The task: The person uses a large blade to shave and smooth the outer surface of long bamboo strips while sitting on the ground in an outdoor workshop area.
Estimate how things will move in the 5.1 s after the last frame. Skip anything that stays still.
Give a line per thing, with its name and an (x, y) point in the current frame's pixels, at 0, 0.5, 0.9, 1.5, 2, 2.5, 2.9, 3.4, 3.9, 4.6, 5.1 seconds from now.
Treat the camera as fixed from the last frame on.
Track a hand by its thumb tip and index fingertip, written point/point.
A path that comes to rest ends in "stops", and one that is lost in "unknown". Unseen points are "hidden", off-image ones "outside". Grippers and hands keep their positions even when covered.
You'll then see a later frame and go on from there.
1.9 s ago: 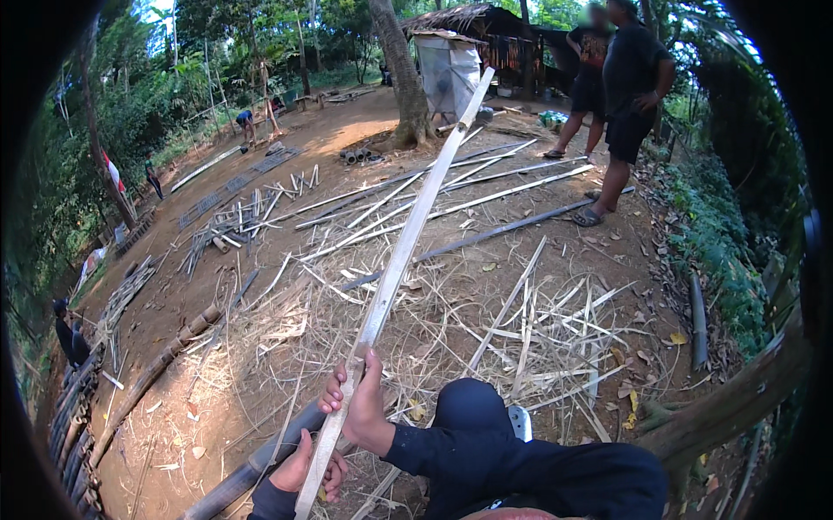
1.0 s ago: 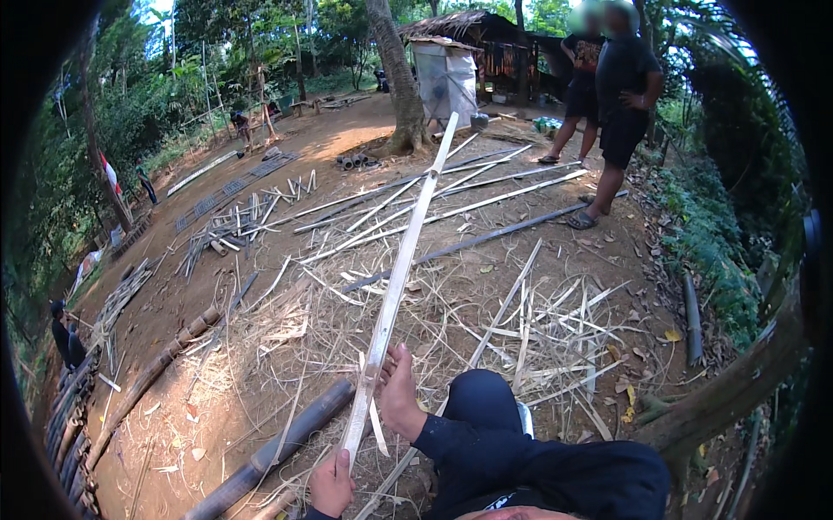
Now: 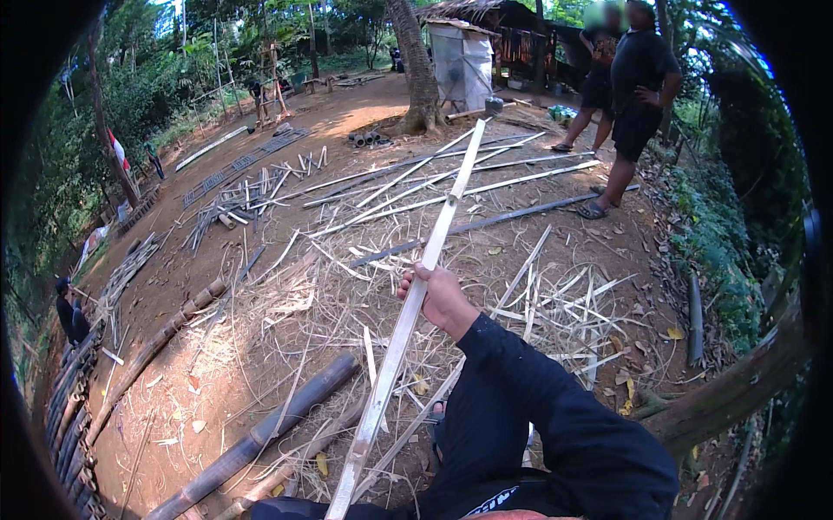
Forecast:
long pale bamboo strip: (409, 316) (382, 319) (392, 340) (379, 348) (367, 349) (377, 349) (381, 357) (377, 364) (381, 367) (384, 365) (387, 362)
left hand: outside outside outside outside (263, 506)/(261, 504) (338, 383)/(359, 394) (366, 384)/(377, 407) (364, 395)/(372, 417) (366, 401)/(375, 422) stops
right hand: (413, 264)/(408, 269) (373, 326)/(367, 329) (393, 317)/(388, 320) (360, 376)/(354, 384) (328, 426)/(322, 428) (322, 470)/(311, 469) (335, 479)/(332, 478) (450, 349)/(458, 338) (450, 358)/(468, 359) (438, 369)/(461, 364) (444, 374)/(464, 367)

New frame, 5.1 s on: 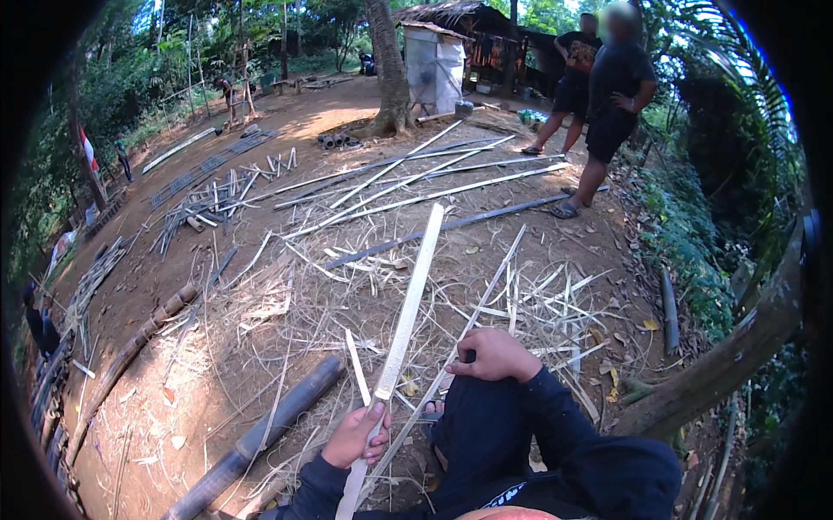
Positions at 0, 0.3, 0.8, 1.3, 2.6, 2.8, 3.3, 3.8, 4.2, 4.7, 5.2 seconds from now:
right hand: (452, 369)/(469, 361) (457, 373)/(469, 363) (457, 371)/(466, 364) (456, 370)/(463, 365) (455, 370)/(464, 364) (454, 368)/(464, 362) (454, 364)/(463, 361) (454, 363)/(464, 361) (474, 337)/(469, 341) (496, 400)/(500, 394) (509, 413)/(515, 404)

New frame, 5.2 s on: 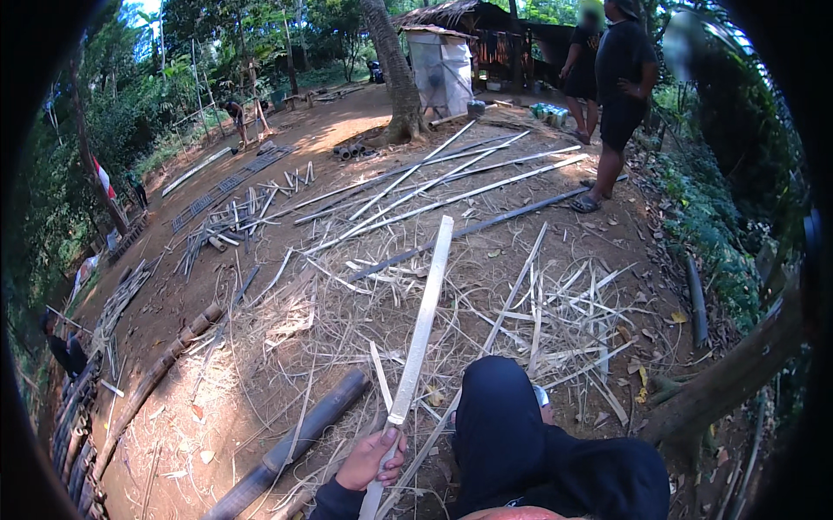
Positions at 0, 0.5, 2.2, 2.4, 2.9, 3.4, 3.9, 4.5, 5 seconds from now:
long pale bamboo strip: (413, 365) (411, 372) (364, 431) (355, 424) (355, 411) (351, 417) (355, 418) (353, 410) (349, 413)
broad machete with holes and wooden handle: (540, 396) (542, 405) (382, 396) (372, 385) (399, 282) (389, 281) (428, 249) (364, 368) (380, 334)
left hand: (392, 430)/(404, 450) (390, 435)/(403, 455) (354, 431)/(371, 455) (342, 422)/(360, 448) (340, 438)/(355, 467) (339, 441)/(353, 468) (340, 443)/(360, 468) (342, 441)/(355, 465) (342, 437)/(352, 458)
right hand: (537, 418)/(544, 409) (544, 426)/(555, 415) (427, 378)/(385, 372) (419, 364)/(378, 359) (440, 292)/(408, 274) (428, 295)/(403, 270) (444, 269)/(440, 249) (409, 372)/(373, 356) (427, 330)/(390, 317)

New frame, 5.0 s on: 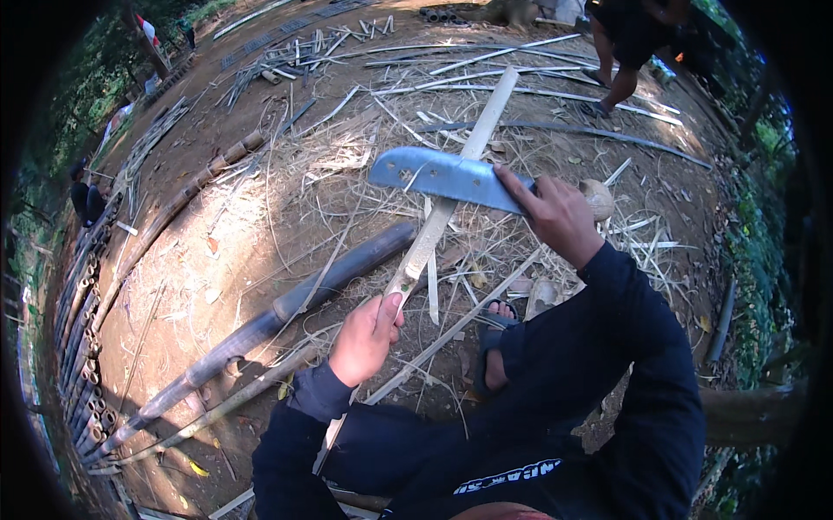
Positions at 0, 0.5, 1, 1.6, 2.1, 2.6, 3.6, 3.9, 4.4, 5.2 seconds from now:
broad machete with holes and wooden handle: (482, 183) (504, 121) (495, 150) (478, 165) stops
left hand: (396, 296)/(395, 325) (397, 309)/(395, 333) stops
right hand: (529, 200)/(500, 168) (539, 160)/(525, 124) (532, 161)/(510, 128) (519, 189)/(488, 146) (520, 191)/(488, 149) (520, 192)/(488, 150) stops

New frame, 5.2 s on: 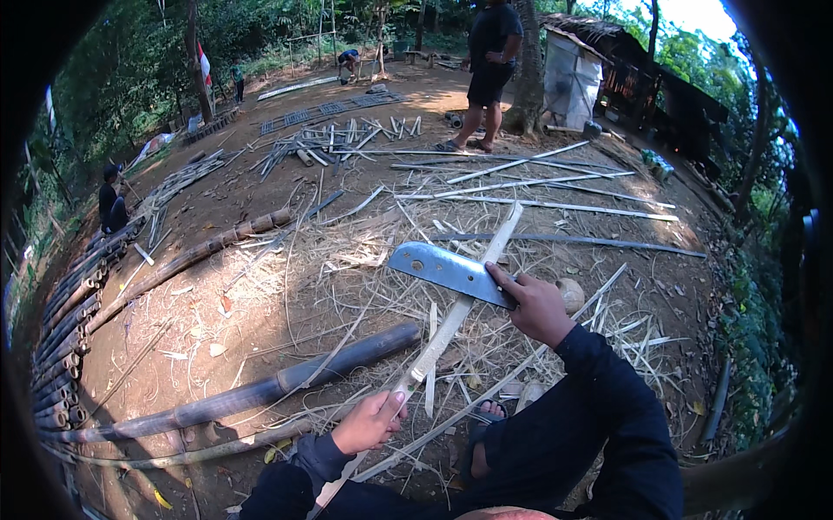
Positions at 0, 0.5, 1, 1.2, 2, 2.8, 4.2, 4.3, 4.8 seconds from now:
broad machete with holes and wooden handle: (479, 281) (479, 282) (448, 336) (493, 244) (494, 248) (530, 216) (542, 245) (539, 246) (527, 260)
right hand: (511, 303)/(489, 264) (489, 312)/(490, 266) (465, 363)/(460, 313) (499, 279)/(508, 248) (515, 274)/(517, 249) (540, 239)/(550, 220) (536, 234)/(538, 258) (530, 234)/(532, 256) (508, 244)/(509, 255)

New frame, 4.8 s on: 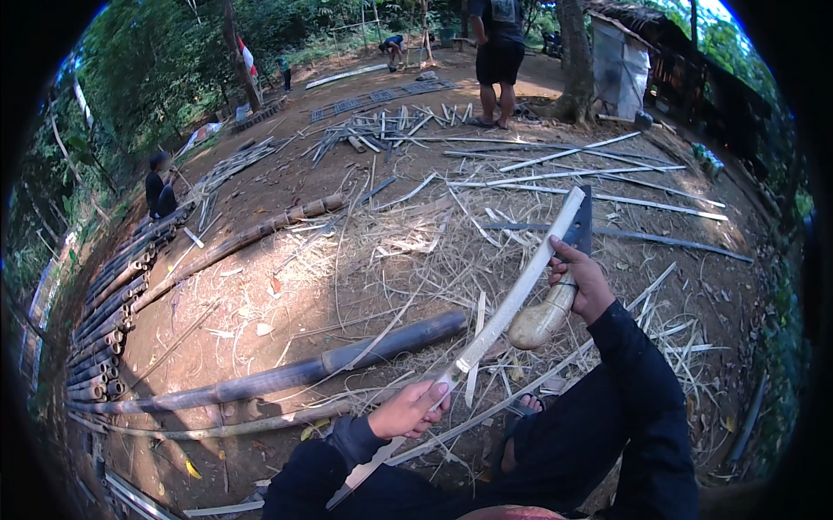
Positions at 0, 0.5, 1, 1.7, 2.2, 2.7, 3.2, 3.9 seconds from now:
long pale bamboo strip: (473, 353) (473, 353) (474, 353) (476, 352) (479, 309) (467, 316) (466, 320) (478, 335)
broad machete with holes and wooden handle: (574, 253) (576, 249) (577, 249) (588, 233) (578, 219) (522, 273) (528, 268) (584, 210)
right hand: (556, 237)/(557, 248) (555, 238)/(558, 248) (555, 237)/(558, 248) (569, 219)/(567, 233) (581, 253)/(588, 231) (557, 293)/(542, 254) (564, 279)/(547, 245) (602, 241)/(598, 212)

